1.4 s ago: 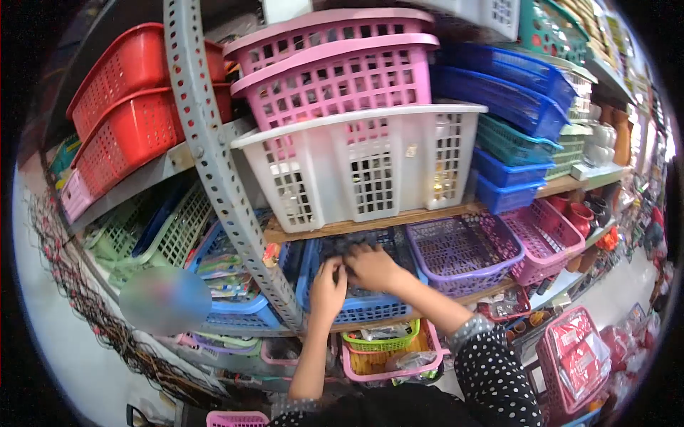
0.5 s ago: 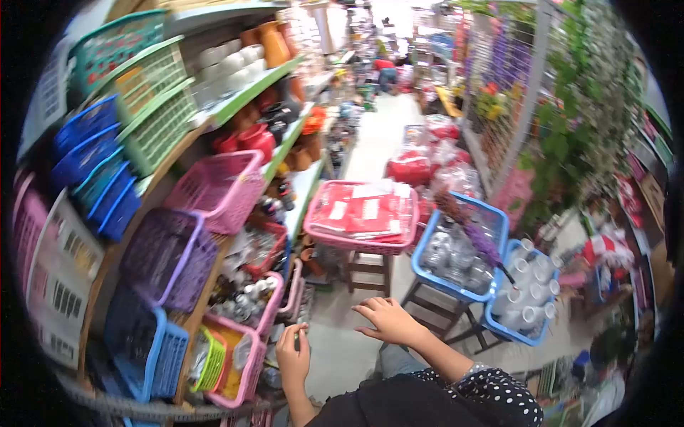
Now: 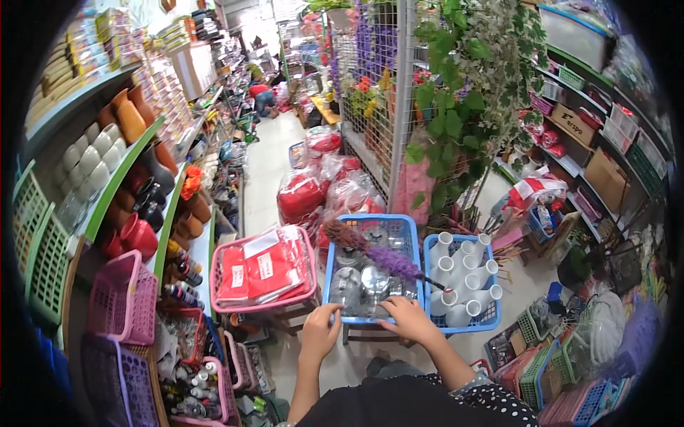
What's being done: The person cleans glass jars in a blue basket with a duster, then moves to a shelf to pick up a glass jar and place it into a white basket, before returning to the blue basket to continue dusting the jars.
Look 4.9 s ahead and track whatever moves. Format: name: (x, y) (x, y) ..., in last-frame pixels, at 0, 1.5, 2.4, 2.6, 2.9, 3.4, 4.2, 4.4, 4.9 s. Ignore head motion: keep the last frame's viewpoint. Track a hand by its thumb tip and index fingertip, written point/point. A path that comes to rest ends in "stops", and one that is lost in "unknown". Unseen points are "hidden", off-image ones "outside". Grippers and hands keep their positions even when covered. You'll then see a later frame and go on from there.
brown and purple feather duster: (383, 257) (378, 241) (394, 263) (404, 254) (394, 265) (385, 260) (373, 258) (367, 256) (374, 231)
clear glass jar: (345, 299) (363, 289) (343, 267) (355, 260) (354, 266) (356, 266) (343, 260) stops
left hand: (338, 314)/(340, 309) (371, 303)/(356, 266) (324, 257)/(342, 245) (337, 252)/(355, 240) (339, 256)/(355, 244) (341, 251)/(357, 239) (322, 246)/(344, 237) (318, 245)/(338, 235) (318, 252)/(336, 245)
right hand: (379, 322)/(381, 304) (382, 265)/(387, 242) (435, 289)/(428, 274) (438, 284)/(435, 267) (434, 293)/(424, 277) (424, 290)/(417, 274) (406, 290)/(404, 272) (396, 295)/(392, 275) (374, 271)/(382, 262)

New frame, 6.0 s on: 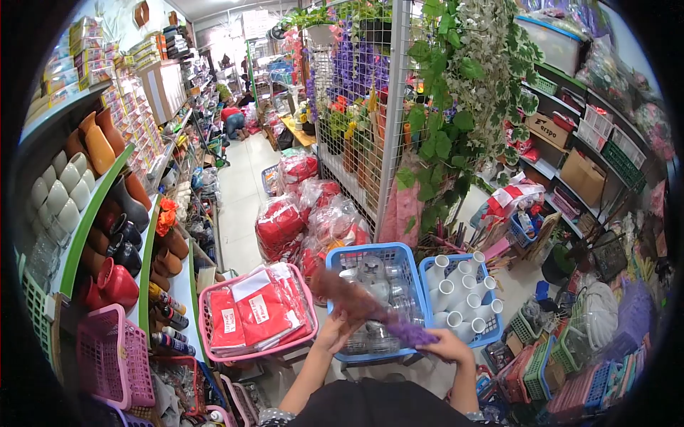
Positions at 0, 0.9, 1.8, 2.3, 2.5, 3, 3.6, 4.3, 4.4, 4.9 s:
brown and purple feather duster: (383, 316) (406, 300) (407, 299) (413, 296) (399, 317) (414, 301) (407, 307) (396, 318) (398, 304) (407, 283)
clear glass jar: (351, 317) (368, 306) (351, 295) (351, 288) (351, 285) (353, 287) (334, 279) (326, 276) (325, 275) (335, 272)
left hand: (343, 311)/(349, 300) (358, 307)/(366, 296) (351, 299)/(351, 288) (359, 298)/(348, 286) (358, 300)/(350, 285) (357, 299)/(350, 281) (339, 287)/(332, 273) (323, 285)/(335, 279) (322, 285)/(333, 279) (332, 276)/(341, 273)
right hand: (417, 346)/(414, 334) (434, 340)/(432, 325) (443, 332)/(441, 314) (446, 334)/(443, 316) (446, 343)/(440, 325) (446, 338)/(444, 320) (440, 340)/(437, 324) (441, 342)/(432, 326) (442, 336)/(435, 319) (448, 316)/(441, 301)

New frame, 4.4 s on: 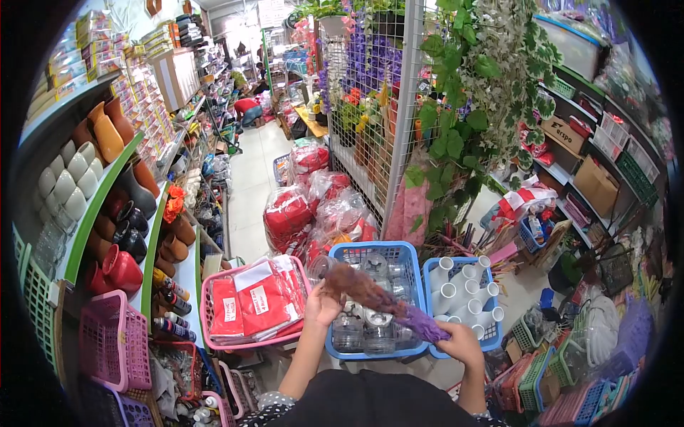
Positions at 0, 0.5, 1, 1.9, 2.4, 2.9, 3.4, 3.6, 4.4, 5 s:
brown and purple feather duster: (394, 307) (405, 287) (413, 279) (422, 292) (431, 290) (426, 289) (377, 285) (372, 288) stops
clear glass jar: (324, 272) (334, 270) (348, 275) (351, 279) (352, 265) (359, 284) (381, 316) (379, 324) (312, 356) outside
left hand: (321, 281)/(332, 277) (331, 274)/(340, 271) (353, 277)/(346, 271) (357, 284)/(347, 280) (347, 282)/(343, 267) (365, 296)/(371, 288) (371, 328)/(374, 318) (370, 334)/(368, 325) (317, 365)/(307, 362) outside
right hand: (436, 344)/(431, 325) (444, 324)/(439, 307) (452, 309)/(448, 295) (470, 307)/(459, 293) (478, 311)/(468, 295) (472, 311)/(461, 296) (398, 305)/(395, 284) (395, 306)/(393, 285) (319, 347)/(309, 338) outside

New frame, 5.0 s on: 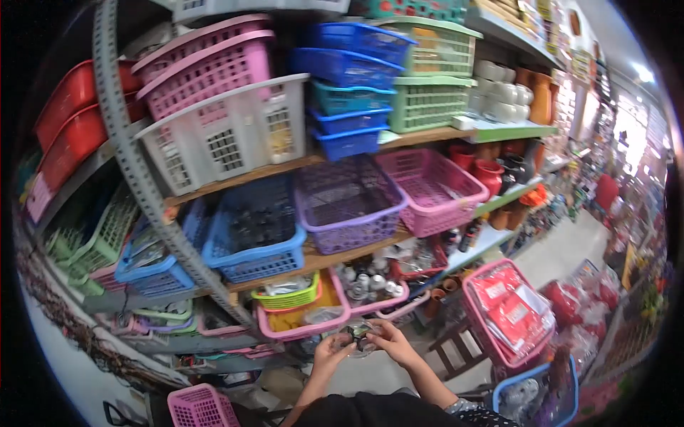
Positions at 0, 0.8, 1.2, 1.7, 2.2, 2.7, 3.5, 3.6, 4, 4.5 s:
clear glass jar: (358, 336) (233, 238) (234, 231) (244, 240) hidden hidden hidden hidden hidden hidden
left hand: (353, 345)/(348, 336) (233, 259)/(214, 227) (236, 243)/(217, 229) (231, 246)/(231, 251) (233, 246)/(231, 236) (360, 335)/(365, 331) (535, 401)/(537, 400) (545, 404)/(546, 403) (527, 396)/(533, 388) (530, 391)/(531, 380)
right hand: (369, 337)/(367, 322) (242, 241)/(247, 226) (233, 242)/(241, 225) (246, 252)/(242, 236) (265, 268)/(264, 256) (392, 362)/(396, 354) outside outside (528, 409)/(534, 405) (527, 396)/(526, 398)

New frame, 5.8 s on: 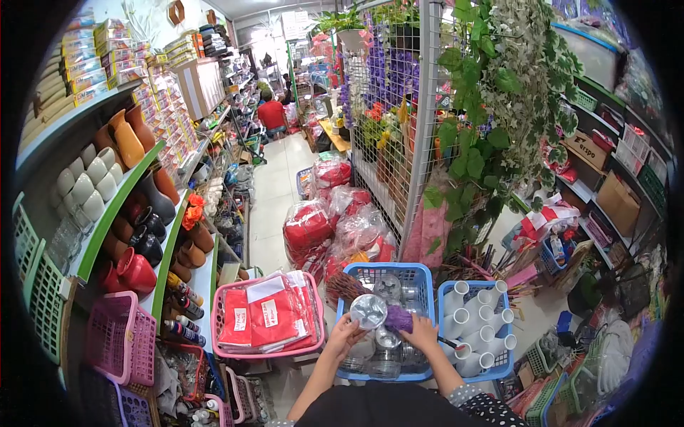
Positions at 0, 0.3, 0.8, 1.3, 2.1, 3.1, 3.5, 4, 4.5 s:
brown and purple feather duster: (393, 316) (403, 289) (404, 311) (412, 302) (383, 322) (389, 327) (420, 272) (417, 265) (380, 324)
clear glass jar with silver lid: (368, 313) (361, 307) (364, 307) (373, 307) (355, 315) (358, 316) (371, 308) (389, 315) (357, 312)
left hand: (357, 320)/(358, 315) (350, 316)/(350, 308) (360, 307)/(357, 299) (366, 311)/(360, 301) (360, 317)/(354, 304) (362, 317)/(358, 305) (373, 328)/(369, 312) (390, 336)/(381, 309) (357, 317)/(358, 302)
right hand: (402, 330)/(416, 309) (420, 323)/(427, 313) (437, 344)/(441, 328) (436, 343)/(439, 329) (422, 348)/(422, 333) (427, 353)/(426, 339) (416, 313)/(415, 316) (407, 314)/(412, 314) (426, 340)/(425, 337)

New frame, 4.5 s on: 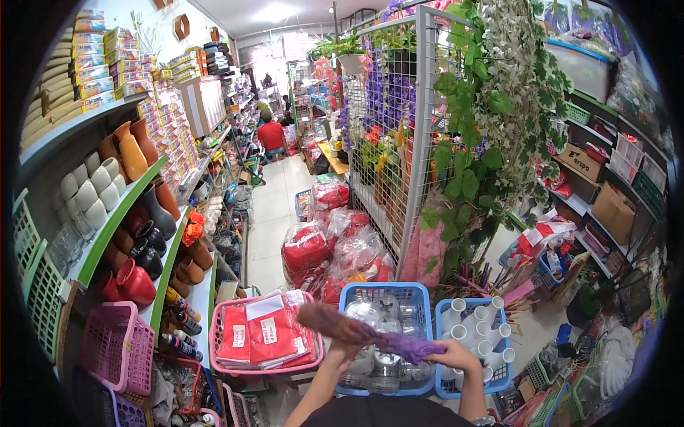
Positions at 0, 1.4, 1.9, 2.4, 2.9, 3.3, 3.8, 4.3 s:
brown and purple feather duster: (379, 339) (399, 344) (402, 340) (402, 342) (406, 334) (407, 336) (410, 328) (408, 336)
left hand: (356, 333)/(357, 318) (367, 336)/(365, 321) (366, 338)/(363, 322) (370, 340)/(364, 326) (372, 334)/(361, 322) (374, 333)/(364, 322) (368, 328)/(363, 318) (366, 328)/(363, 315)
right hand: (424, 354)/(423, 351) (442, 369)/(441, 361) (438, 371)/(438, 361) (438, 373)/(438, 363) (435, 375)/(438, 360) (440, 372)/(443, 358) stops

